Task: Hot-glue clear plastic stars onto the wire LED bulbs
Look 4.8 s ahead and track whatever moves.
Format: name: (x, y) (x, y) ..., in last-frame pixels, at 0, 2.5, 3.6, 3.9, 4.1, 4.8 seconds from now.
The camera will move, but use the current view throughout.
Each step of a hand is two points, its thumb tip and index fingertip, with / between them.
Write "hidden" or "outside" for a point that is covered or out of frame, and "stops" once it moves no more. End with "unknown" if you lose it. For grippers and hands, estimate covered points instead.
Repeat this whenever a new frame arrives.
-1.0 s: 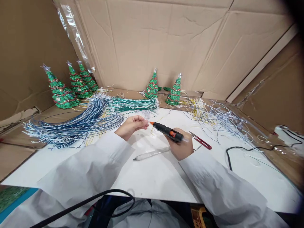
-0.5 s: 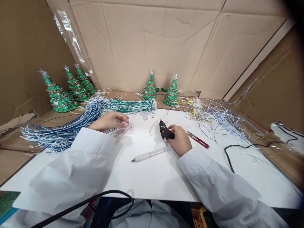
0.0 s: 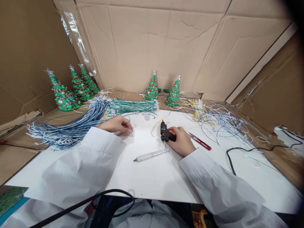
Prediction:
clear plastic star: (133, 130) hidden (140, 119) (133, 114) (116, 103) (121, 107)

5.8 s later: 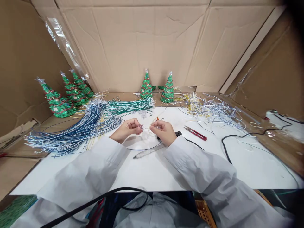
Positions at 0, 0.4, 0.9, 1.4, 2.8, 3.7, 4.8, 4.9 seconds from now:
thin blue LED wire: (145, 149) (145, 149) (145, 149) (145, 149) (145, 150) (143, 146) (156, 142) (173, 128)
left hand: (143, 128)/(138, 128) (143, 129)/(138, 128) (147, 132)/(140, 131) (147, 134)/(140, 132) (149, 135)/(140, 134) (145, 131)/(140, 131) (124, 112)/(119, 112) (120, 109)/(116, 108)
right hand: (150, 128)/(151, 129) (150, 127)/(152, 128) (149, 129)/(151, 129) (150, 130)/(151, 131) (149, 130)/(151, 131) (147, 128)/(149, 132) (156, 116)/(155, 124) (167, 107)/(164, 114)

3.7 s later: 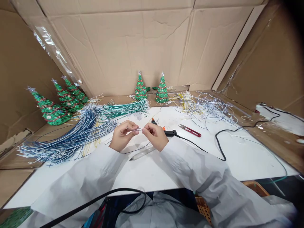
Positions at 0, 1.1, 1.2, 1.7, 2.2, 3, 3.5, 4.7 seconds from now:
black hot glue gun: (168, 132) (168, 132) (168, 132) (168, 132) (155, 131) (161, 116) (164, 119) (164, 122)
clear plastic star: hidden hidden hidden hidden hidden (138, 118) (139, 120) (144, 124)
thin blue LED wire: (140, 148) (152, 143) (167, 128) (210, 105) hidden hidden hidden hidden
left hand: (141, 133)/(136, 133) (119, 115)/(114, 116) (114, 113)/(111, 112) (121, 117)/(120, 120) (122, 123)/(120, 125) (138, 121)/(140, 123) (138, 121)/(141, 122) (144, 123)/(146, 126)
right hand: (142, 130)/(145, 134) (150, 117)/(150, 125) (160, 108)/(159, 115) (213, 88)/(212, 89) (158, 138)/(159, 124) (163, 118)/(162, 121) (164, 128)/(161, 124) (162, 129)/(166, 132)

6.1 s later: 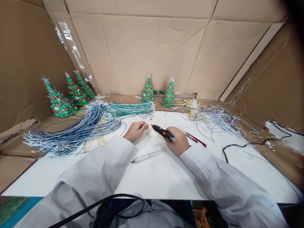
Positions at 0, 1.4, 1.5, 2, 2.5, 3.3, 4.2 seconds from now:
black hot glue gun: (163, 132) (161, 133) (161, 132) (180, 138) stops
clear plastic star: (148, 127) (138, 118) (140, 119) (139, 120) (138, 116) (144, 121) (147, 124)
thin blue LED wire: hidden (143, 136) (143, 136) (137, 140) (139, 144) (146, 137) (147, 136)
left hand: (147, 125)/(148, 130) (139, 117)/(140, 119) (140, 117)/(139, 119) (137, 117)/(139, 119) (136, 112)/(138, 116) (145, 119)/(143, 126) (148, 122)/(147, 129)
right hand: (165, 136)/(165, 136) (166, 133)/(162, 132) (163, 134)/(159, 133) (144, 131)/(143, 132) (143, 132)/(140, 131) (151, 121)/(150, 123) (153, 122)/(156, 121)

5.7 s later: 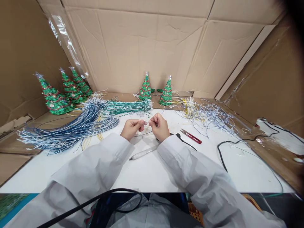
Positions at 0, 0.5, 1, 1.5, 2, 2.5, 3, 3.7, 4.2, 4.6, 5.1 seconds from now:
black hot glue gun: (177, 135) (177, 135) (177, 135) (177, 135) (177, 135) (177, 135) (177, 135) (159, 131) (165, 115) (162, 119) (162, 120)
thin blue LED wire: (144, 134) (144, 134) (143, 135) (143, 138) (143, 139) (177, 106) hidden hidden hidden hidden hidden
left hand: (146, 121)/(144, 130) (146, 121)/(144, 130) (144, 119)/(143, 126) (145, 121)/(145, 127) (144, 118)/(142, 126) (133, 109)/(137, 113) (117, 111)/(114, 113) (133, 120)/(134, 120) (140, 121)/(137, 120) (141, 120)/(139, 120) (142, 120)/(140, 120)
right hand: (151, 122)/(156, 122) (151, 122)/(156, 122) (147, 120)/(149, 121) (149, 123)/(149, 126) (147, 122)/(147, 127) (183, 101)/(180, 103) (178, 119)/(179, 115) (164, 137)/(164, 132) (162, 124)/(161, 124) (154, 124)/(159, 129) (159, 128)/(160, 130)

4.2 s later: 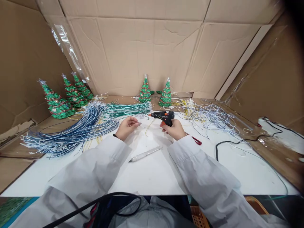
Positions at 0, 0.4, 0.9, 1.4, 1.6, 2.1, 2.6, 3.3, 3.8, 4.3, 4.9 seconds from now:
black hot glue gun: (164, 117) (161, 121) (162, 121) (162, 122) (162, 122) (160, 124) (162, 122) (157, 130) (156, 130) stops
clear plastic star: (139, 123) (139, 123) (141, 122) (141, 123) (142, 123) (141, 124) (138, 123) (109, 111) (114, 120) (144, 127) (145, 128)
thin blue LED wire: hidden hidden hidden hidden hidden hidden hidden hidden (117, 127) (140, 145) (145, 149)
left hand: (140, 124)/(137, 122) (141, 122)/(140, 122) (142, 122)/(141, 122) (142, 122)/(141, 123) (143, 123)/(142, 123) (143, 123)/(141, 124) (141, 122)/(138, 123) (113, 110)/(110, 110) (116, 120)/(114, 120) (144, 127)/(146, 126) (146, 128)/(144, 127)
right hand: (162, 126)/(161, 125) (154, 126)/(159, 131) (159, 129)/(160, 131) (160, 129)/(161, 129) (160, 129)/(160, 129) (157, 127)/(158, 128) (159, 126)/(161, 127) (160, 136)/(160, 128) (161, 131)/(160, 122) (144, 132)/(143, 121) (155, 122)/(154, 125)

